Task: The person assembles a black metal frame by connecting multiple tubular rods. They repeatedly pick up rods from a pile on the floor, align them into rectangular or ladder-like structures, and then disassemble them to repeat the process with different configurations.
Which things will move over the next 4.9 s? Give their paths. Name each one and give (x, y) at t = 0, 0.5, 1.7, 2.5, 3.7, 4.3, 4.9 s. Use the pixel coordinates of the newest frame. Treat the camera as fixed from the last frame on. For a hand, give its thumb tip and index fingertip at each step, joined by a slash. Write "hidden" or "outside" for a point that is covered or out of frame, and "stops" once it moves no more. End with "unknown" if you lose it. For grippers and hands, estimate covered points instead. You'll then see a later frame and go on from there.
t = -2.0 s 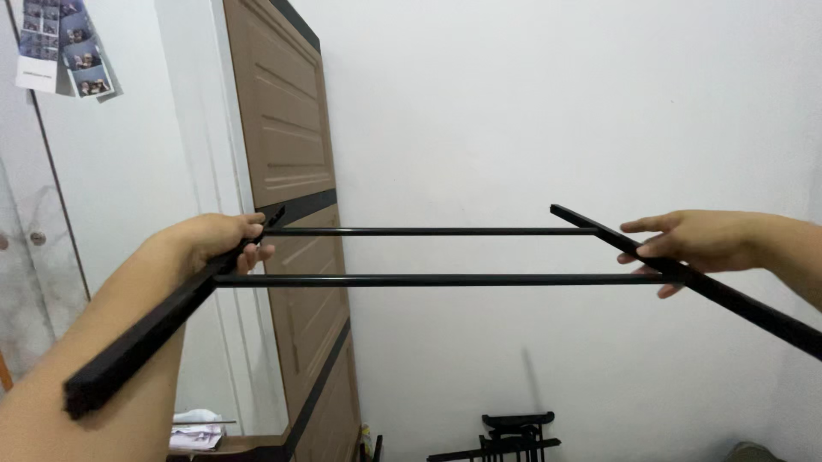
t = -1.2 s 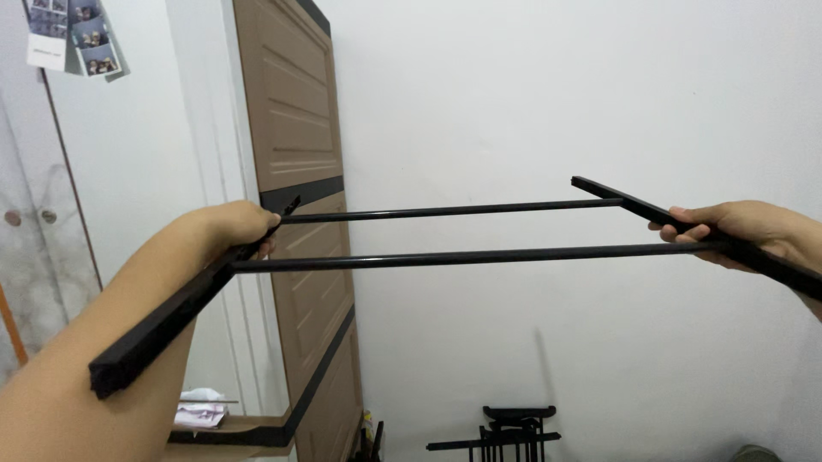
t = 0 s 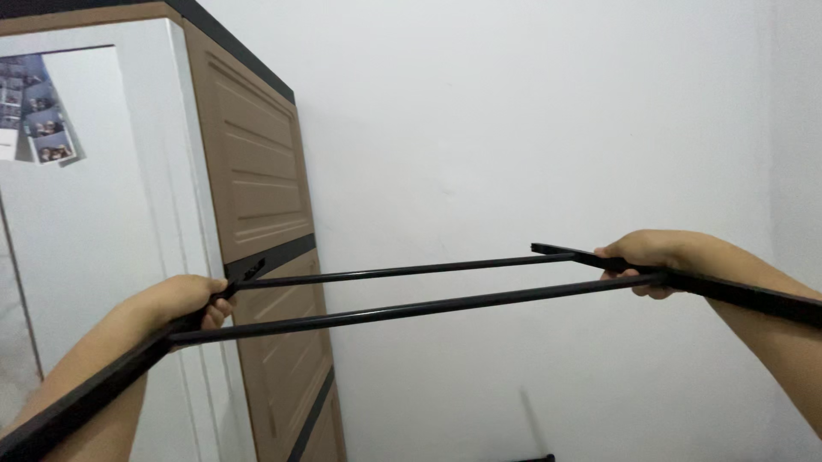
black ladder-shaped rack frame: (414, 289) (421, 282) (454, 307) (452, 336) outside outside outside
left hand: (222, 281)/(230, 300) (223, 280)/(223, 298) (314, 428)/(315, 446) (405, 231)/(418, 241) outside outside outside
right hand: (601, 251)/(610, 280) (599, 239)/(607, 272) (562, 161)/(543, 176) (435, 209)/(437, 223) (500, 429)/(487, 436) outside outside

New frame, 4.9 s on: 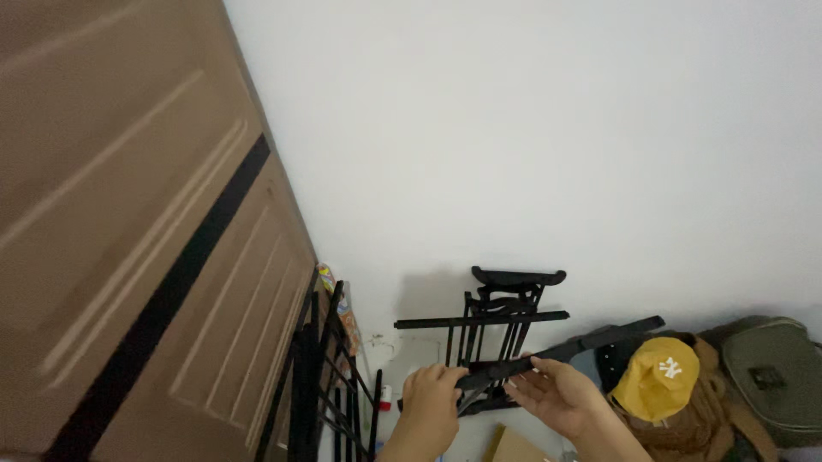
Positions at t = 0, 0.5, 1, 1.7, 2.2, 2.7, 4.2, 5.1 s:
black ladder-shaped rack frame: (514, 379) (500, 373) (487, 375) (474, 367) (482, 369) (482, 369) (482, 369) hidden
black ladder-shaped rack frame: (344, 382) (344, 382) (344, 382) (344, 382) (344, 382) (339, 389) (310, 344) hidden
left hand: (456, 393)/(466, 375) (444, 382)/(446, 365) (433, 394)/(437, 366) (437, 413)/(429, 368) (329, 408)/(312, 378) (342, 423)/(330, 425) outside unknown
right hand: (538, 361)/(526, 362) (512, 363)/(509, 368) (506, 358)/(500, 366) (501, 372)/(498, 380) (453, 396)/(447, 400) (414, 455)/(413, 460) outside/(248, 439) unknown

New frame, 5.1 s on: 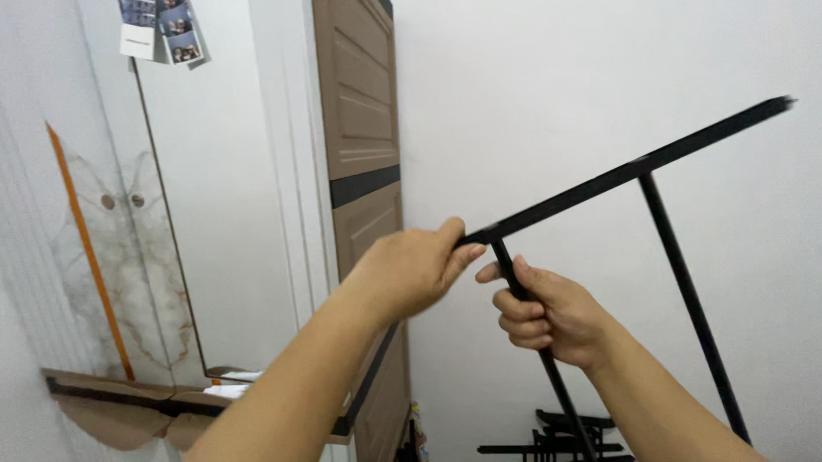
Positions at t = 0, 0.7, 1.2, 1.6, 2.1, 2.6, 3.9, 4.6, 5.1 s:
black ladder-shaped rack frame: (623, 340) (664, 335) (639, 349) (637, 342) (620, 348) (563, 317) (535, 331) (575, 339) (549, 236)
left hand: (479, 247)/(447, 254) (493, 229)/(460, 258) (474, 236)/(445, 260) (460, 246)/(437, 273) (551, 176)/(498, 190) (511, 121)/(478, 145) (488, 140)/(455, 169) (470, 162)/(445, 183) (397, 171)/(386, 192)
right hand: (520, 254)/(483, 283) (532, 235)/(535, 285) (499, 245)/(501, 290) (488, 254)/(493, 294) (455, 261)/(468, 314) (526, 186)/(505, 194) (533, 138)/(536, 196) (491, 166)/(505, 198) (609, 139)/(628, 111)

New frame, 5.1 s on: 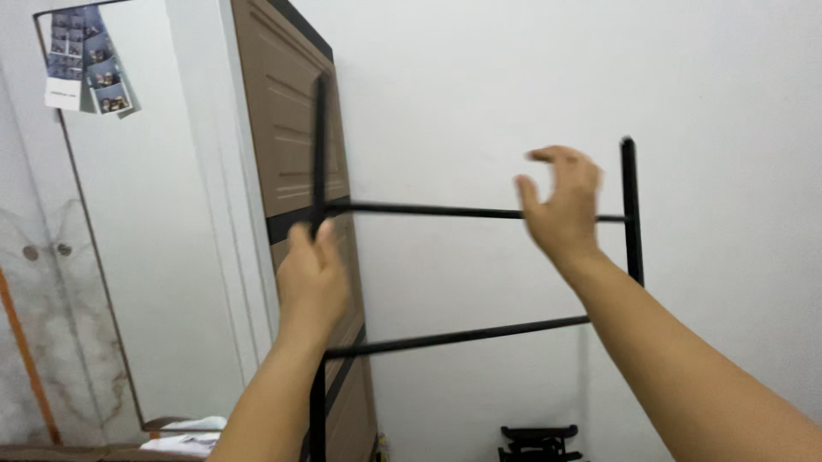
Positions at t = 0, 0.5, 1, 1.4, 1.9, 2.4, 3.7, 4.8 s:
black ladder-shaped rack frame: (473, 273) (482, 267) (513, 277) (521, 250) (499, 251) (505, 271) (499, 319) (512, 319)
left hand: (327, 222)/(321, 240) (318, 318)/(336, 331) (362, 336)/(378, 342) (487, 337)/(490, 350) (438, 164)/(428, 140) (503, 108)/(485, 140) (521, 156)/(495, 188) (481, 175)/(451, 191)
right hand: (519, 182)/(532, 158) (605, 153)/(609, 159) (553, 125)/(543, 129) (495, 139)/(481, 138) (499, 151)/(473, 149) (516, 175)/(483, 201) (516, 173)/(515, 212) (525, 181)/(533, 181)

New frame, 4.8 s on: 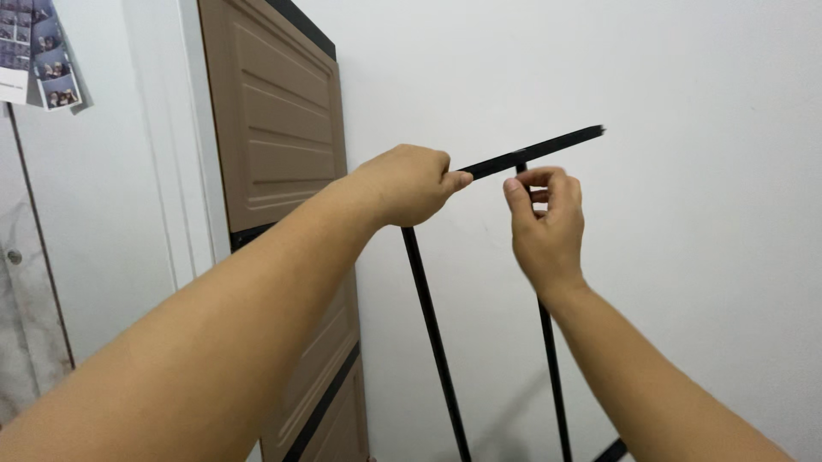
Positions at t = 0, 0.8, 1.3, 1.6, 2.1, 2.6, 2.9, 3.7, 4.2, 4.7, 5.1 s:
black ladder-shaped rack frame: (495, 340) (513, 328) (515, 314) (522, 331) (506, 309) (475, 272) (467, 241) (477, 200) (488, 206) stops
left hand: (465, 173)/(434, 190) (462, 205)/(420, 218) (422, 243)/(412, 234) (417, 229)/(420, 230) (403, 246)/(395, 252) (345, 234)/(342, 271) (285, 228)/(290, 267) (273, 205)/(277, 232) (298, 200)/(300, 225) (281, 207)/(290, 232) (284, 204)/(292, 231)
right hand: (518, 182)/(527, 183) (436, 218)/(430, 264) (429, 238)/(423, 241) (438, 225)/(447, 276) (419, 246)/(429, 288) (456, 270)/(455, 251) (603, 226)/(610, 222) (708, 185)/(711, 211) (724, 189)/(727, 208) (714, 195)/(723, 211) (709, 203)/(717, 229)

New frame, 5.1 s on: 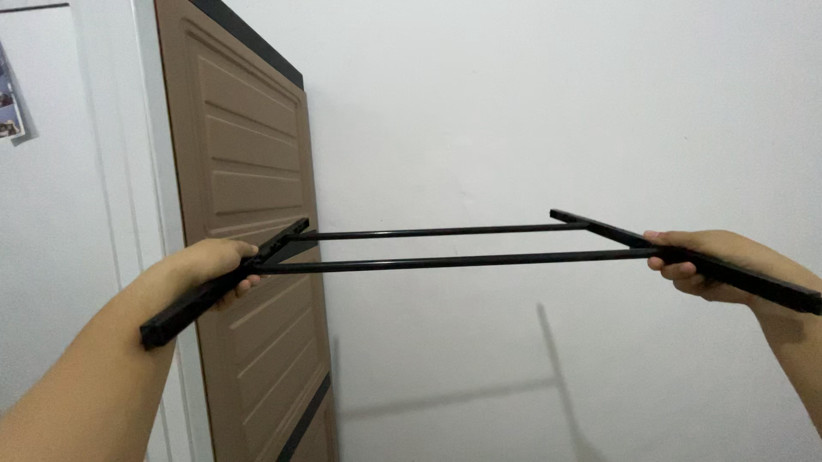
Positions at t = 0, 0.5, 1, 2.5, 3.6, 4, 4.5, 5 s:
black ladder-shaped rack frame: (452, 246) (469, 263) (465, 283) outside outside outside outside outside
left hand: (252, 249)/(260, 276) (290, 318)/(289, 352) (315, 425)/(310, 437) outside outside outside outside outside
right hand: (651, 238)/(659, 261) (654, 210)/(664, 235) (637, 202)/(639, 196) outside outside outside outside outside

